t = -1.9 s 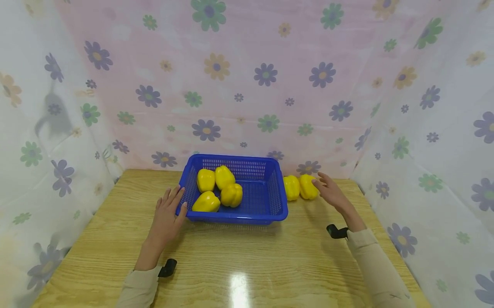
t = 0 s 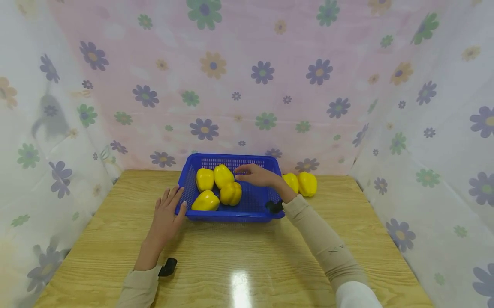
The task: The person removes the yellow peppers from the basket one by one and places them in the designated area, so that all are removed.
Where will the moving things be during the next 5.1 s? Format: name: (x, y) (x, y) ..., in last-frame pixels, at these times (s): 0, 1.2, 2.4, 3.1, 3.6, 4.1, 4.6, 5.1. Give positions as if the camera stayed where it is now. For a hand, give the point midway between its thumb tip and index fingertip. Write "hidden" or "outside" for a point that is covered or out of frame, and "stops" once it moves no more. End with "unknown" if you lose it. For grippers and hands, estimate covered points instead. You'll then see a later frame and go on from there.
yellow bell pepper: (231, 194) (231, 195) (246, 199) stops
right hand: (239, 176) (235, 187) (246, 194) (247, 196) (246, 195) stops

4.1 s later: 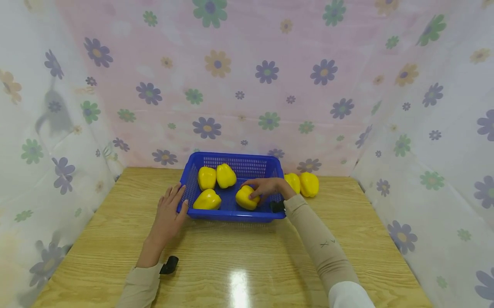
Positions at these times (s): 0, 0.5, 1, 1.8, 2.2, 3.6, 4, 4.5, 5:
yellow bell pepper: (248, 198) (247, 198) (249, 196) (255, 187) (254, 187) (269, 197) (275, 201) (285, 207) (301, 208)
right hand: (249, 194) (248, 194) (250, 192) (257, 183) (259, 181) (279, 190) (286, 195) (296, 203) (312, 203)

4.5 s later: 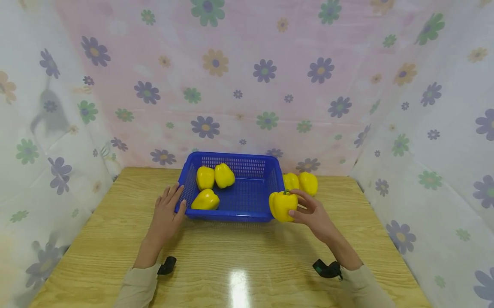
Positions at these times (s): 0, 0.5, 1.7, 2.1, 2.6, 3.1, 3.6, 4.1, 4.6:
yellow bell pepper: (283, 206) (299, 207) (319, 207) (324, 204) (331, 196) (330, 188) (327, 186) stops
right hand: (295, 202) (311, 203) (329, 202) (336, 199) (341, 190) (339, 182) (335, 180) stops

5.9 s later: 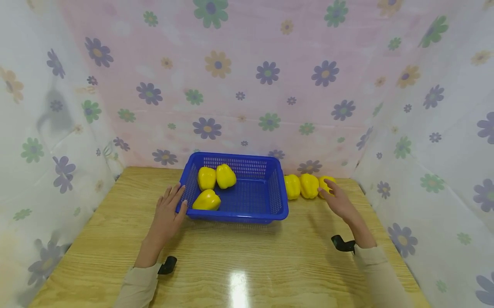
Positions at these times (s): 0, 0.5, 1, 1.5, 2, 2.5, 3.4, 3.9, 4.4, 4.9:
yellow bell pepper: (225, 176) (225, 176) (225, 176) (225, 176) (225, 176) (225, 176) (226, 177) (228, 185) (237, 189) (247, 191)
right hand: (326, 184) (297, 184) (272, 183) (255, 175) (252, 164) (242, 169) (229, 170) (231, 178) (242, 181) (250, 188)

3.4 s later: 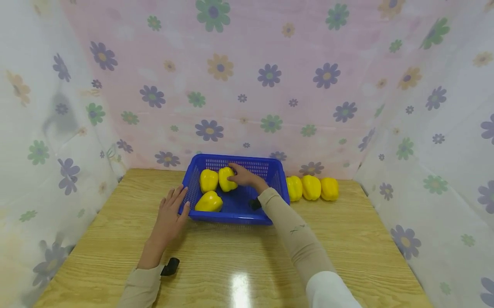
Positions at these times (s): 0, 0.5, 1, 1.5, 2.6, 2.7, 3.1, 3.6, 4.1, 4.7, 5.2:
yellow bell pepper: (228, 179) (230, 187) (239, 190) (249, 192) (250, 190) (249, 190) (249, 188) (247, 186) (249, 186) (248, 185) (247, 181)
right hand: (231, 172) (233, 180) (244, 183) (252, 190) (251, 185) (250, 184) (251, 182) (250, 181) (252, 180) (253, 179) (251, 175)

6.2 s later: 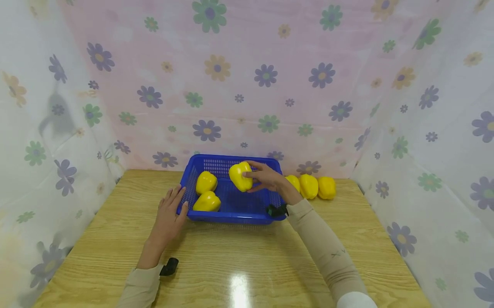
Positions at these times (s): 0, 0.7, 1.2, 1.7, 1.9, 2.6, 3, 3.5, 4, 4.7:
yellow bell pepper: (241, 176) (245, 179) (250, 185) (263, 199) (268, 207) (284, 219) (296, 223) (302, 222) (302, 217) (297, 211)
right hand: (246, 169) (251, 171) (257, 176) (270, 190) (276, 197) (292, 209) (305, 213) (312, 213) (311, 209) (305, 204)

